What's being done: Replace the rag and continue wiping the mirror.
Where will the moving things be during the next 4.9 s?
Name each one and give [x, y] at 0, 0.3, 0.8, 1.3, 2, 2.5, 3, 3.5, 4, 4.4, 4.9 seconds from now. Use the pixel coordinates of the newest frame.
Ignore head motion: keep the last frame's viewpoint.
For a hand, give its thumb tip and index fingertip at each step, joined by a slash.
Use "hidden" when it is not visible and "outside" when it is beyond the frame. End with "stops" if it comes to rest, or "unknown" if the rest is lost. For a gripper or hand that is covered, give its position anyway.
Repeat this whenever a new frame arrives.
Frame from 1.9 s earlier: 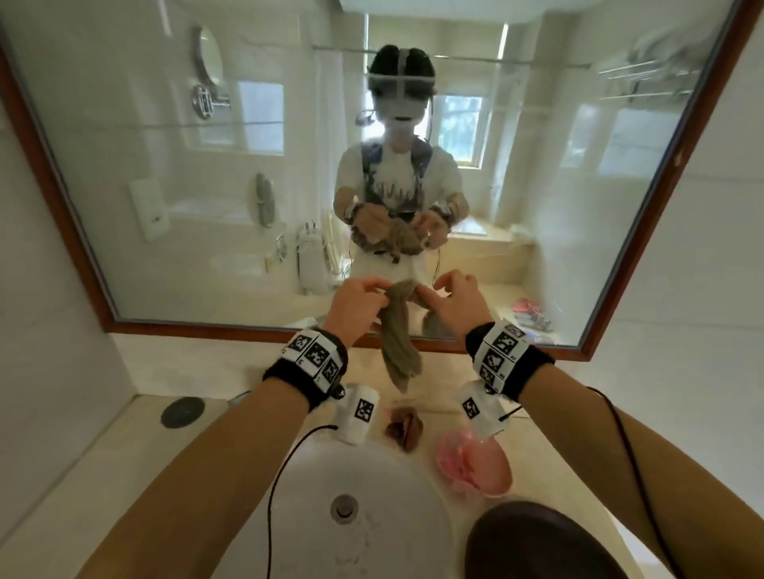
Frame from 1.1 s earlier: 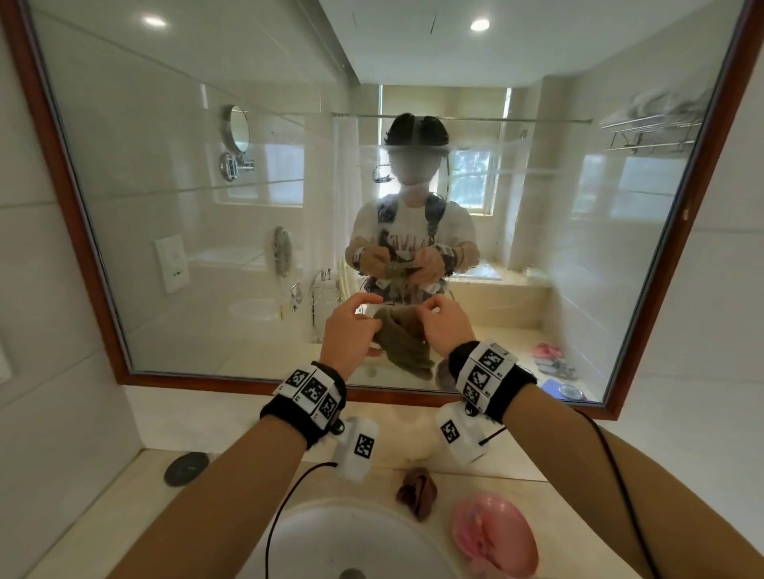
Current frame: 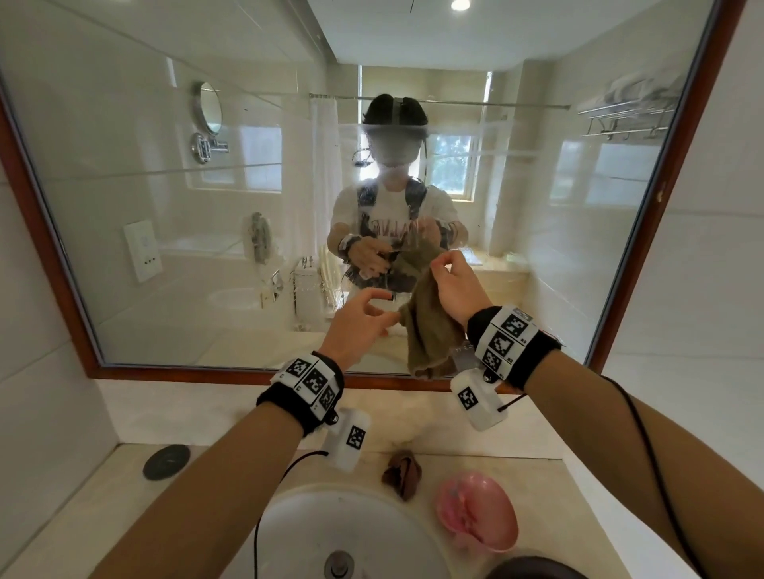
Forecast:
olive green rag: [430, 320] [433, 322] [441, 329] [419, 334] [425, 336] [444, 345] [434, 357] [434, 357] [431, 343] [420, 344] [411, 331]
left hand: [402, 310]/[393, 295] [413, 318]/[401, 291] [422, 317]/[411, 293] [395, 318]/[399, 300] [392, 329]/[389, 332] [431, 335]/[430, 309] [433, 325]/[439, 326] [433, 312]/[440, 299] [423, 336]/[420, 282] [404, 317]/[396, 294] [394, 289]/[402, 286]
right hand: [437, 258]/[430, 263] [447, 261]/[439, 267] [452, 272]/[443, 279] [479, 287]/[467, 286] [473, 264]/[462, 266] [476, 245]/[466, 252] [451, 283]/[459, 284] [468, 294]/[464, 315] [470, 307]/[454, 324] [446, 324]/[445, 307] [440, 324]/[432, 299]

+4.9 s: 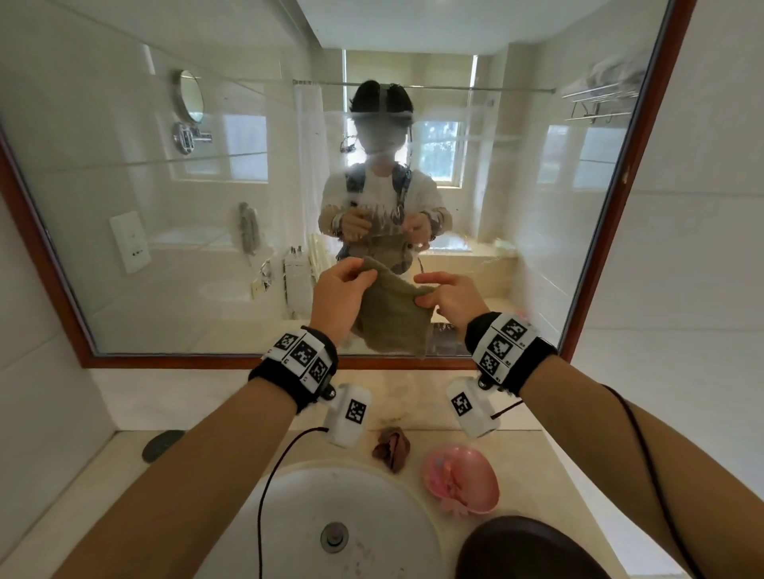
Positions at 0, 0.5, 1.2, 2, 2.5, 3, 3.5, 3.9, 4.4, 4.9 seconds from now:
olive green rag: [392, 309] [402, 286] [415, 272] [420, 249] [518, 245] [571, 187] [561, 136] [518, 121] [370, 146] [448, 146]
left hand: [374, 270]/[382, 266] [392, 274]/[388, 239] [404, 246]/[393, 242] [415, 207]/[427, 220] [520, 206]/[521, 228] [541, 166]/[530, 165] [481, 148]/[472, 123] [434, 157]/[425, 109] [325, 128]/[311, 91] [345, 137]/[327, 96]
right hand: [418, 302]/[411, 279] [415, 276]/[426, 275] [432, 238]/[437, 234] [430, 230]/[420, 230] [550, 224]/[497, 223] [621, 155]/[569, 158] [536, 129]/[564, 115] [483, 131]/[508, 99] [337, 170]/[345, 131] [414, 161]/[443, 127]

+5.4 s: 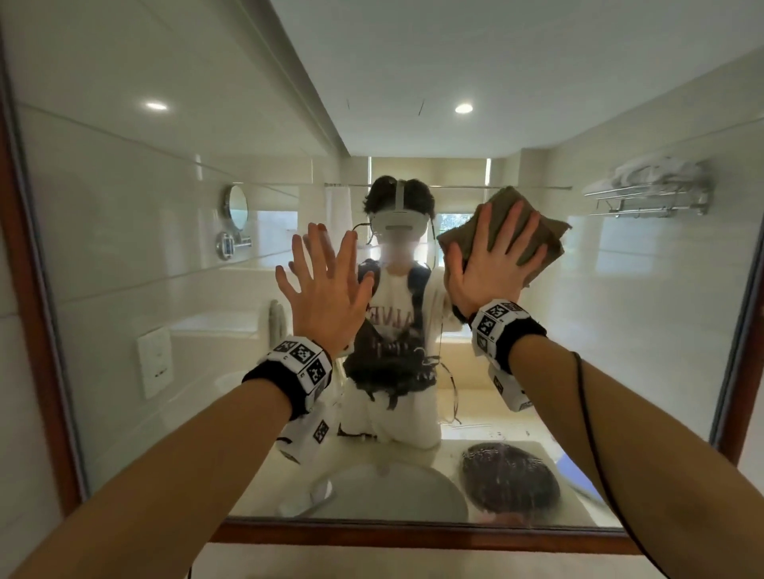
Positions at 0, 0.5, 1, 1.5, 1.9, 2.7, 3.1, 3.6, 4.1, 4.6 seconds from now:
olive green rag: [503, 236] [328, 239] [357, 266] [252, 231] [239, 297] [265, 223] [139, 236] [179, 256] [107, 237] [108, 331]
left hand: [367, 273]/[343, 232] [264, 269]/[235, 229] [239, 264]/[213, 226] [162, 266]/[135, 230] [175, 267]/[147, 228] [115, 282]/[88, 245] [77, 306]/[39, 258] [69, 328]/[33, 277] [61, 336]/[19, 288] [46, 359]/[16, 309]
right hand: [454, 246]/[489, 207] [285, 259]/[301, 215] [314, 291]/[334, 247] [211, 255]/[225, 211] [210, 329]/[212, 287] [218, 243]/[237, 199] [102, 267]/[107, 221] [146, 287]/[146, 240] [69, 270]/[67, 227] [82, 386]/[70, 344]

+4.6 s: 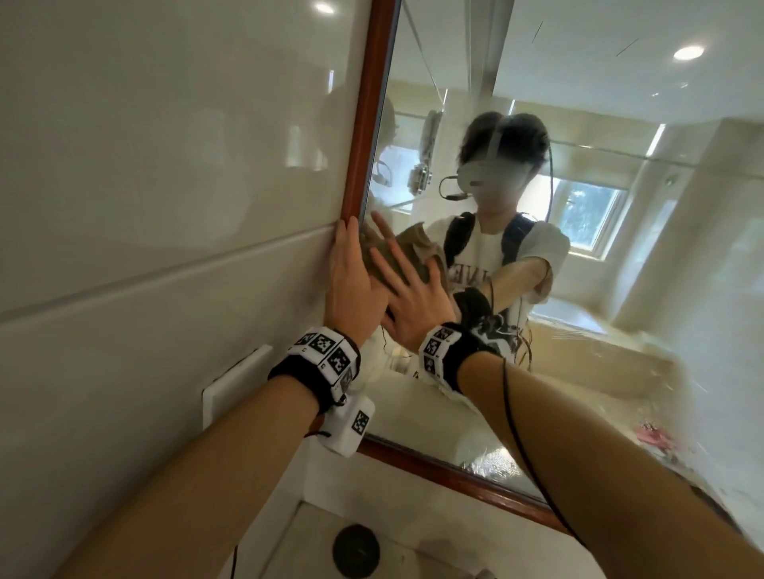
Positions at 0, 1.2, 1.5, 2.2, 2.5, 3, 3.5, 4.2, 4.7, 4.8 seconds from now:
olive green rag: [403, 260] [404, 334] [425, 321] [556, 312] [628, 331] [711, 347] [610, 310] [733, 354] outside outside
left hand: [366, 278]/[348, 219] [353, 314]/[356, 252] [375, 310]/[374, 250] [493, 298]/[488, 250] [538, 320]/[536, 269] [582, 340]/[580, 287] [555, 315]/[539, 266] [684, 340]/[682, 287] outside outside
right hand: [372, 310]/[367, 264] [376, 371]/[368, 327] [395, 351]/[392, 307] [509, 329]/[520, 284] [577, 342]/[593, 295] [650, 365]/[671, 317] [560, 334]/[576, 284] [680, 376]/[695, 326] outside outside

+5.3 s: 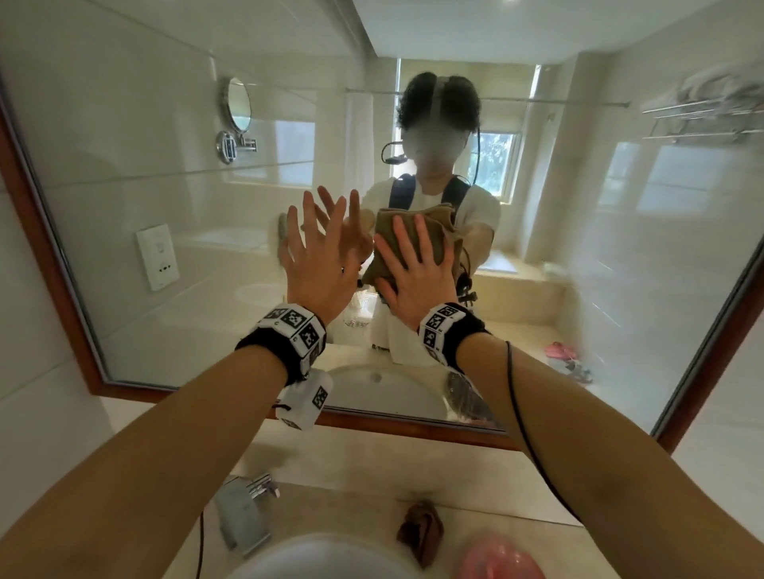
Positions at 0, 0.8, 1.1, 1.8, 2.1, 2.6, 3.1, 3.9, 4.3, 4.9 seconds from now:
olive green rag: [413, 249] [490, 258] [615, 272] [586, 206] [593, 201] [686, 244] [689, 286] [450, 256] [502, 256] [680, 317]
left hand: [353, 247]/[339, 198] [439, 239]/[422, 196] [495, 248]/[487, 209] [484, 256]/[487, 221] [481, 255]/[483, 221] [488, 258]/[483, 222] [490, 280]/[485, 241] [381, 299]/[376, 263] [425, 301]/[422, 261] [507, 319]/[509, 279]
right hand: [378, 280]/[382, 234] [451, 286]/[455, 243] [565, 298]/[584, 253] [532, 234]/[547, 186] [539, 228]/[556, 181] [634, 257]/[668, 215] [640, 282]/[689, 253] [413, 280]/[420, 239] [464, 283]/[470, 242] [631, 319]/[676, 290]

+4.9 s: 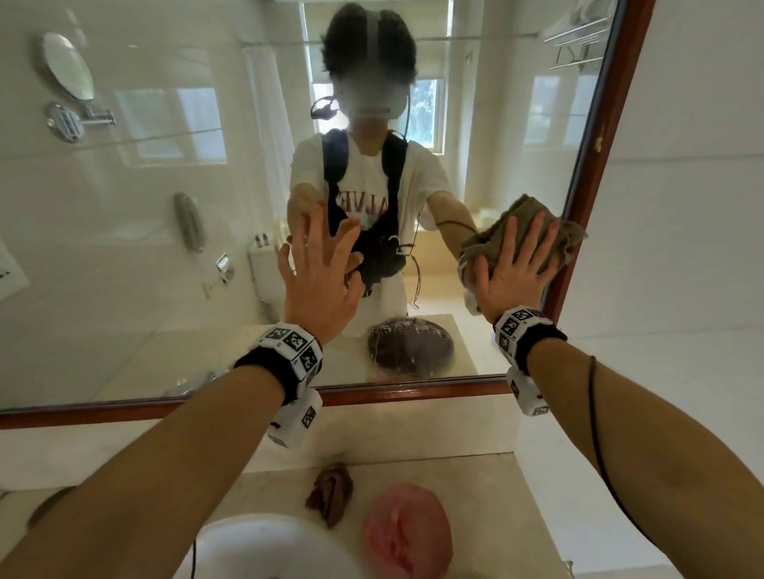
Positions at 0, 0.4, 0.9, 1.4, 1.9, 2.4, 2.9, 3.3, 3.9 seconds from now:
olive green rag: [523, 244] [486, 276] [366, 276] [204, 267] [298, 262] [290, 283] [97, 261] [135, 278] [192, 272]
left hand: [355, 273]/[348, 230] [317, 284]/[307, 234] [219, 281]/[200, 239] [133, 275]/[113, 238] [177, 278]/[162, 241] [110, 281]/[90, 241] [2, 297]/outside [16, 290]/outside [9, 296]/outside
right hand: [482, 252]/[518, 217] [462, 248]/[498, 243] [329, 257]/[374, 245] [168, 297]/[177, 251] [261, 288]/[271, 246] [251, 262]/[303, 254] [57, 282]/[74, 238] [108, 312]/[105, 267] [150, 265]/[197, 243]

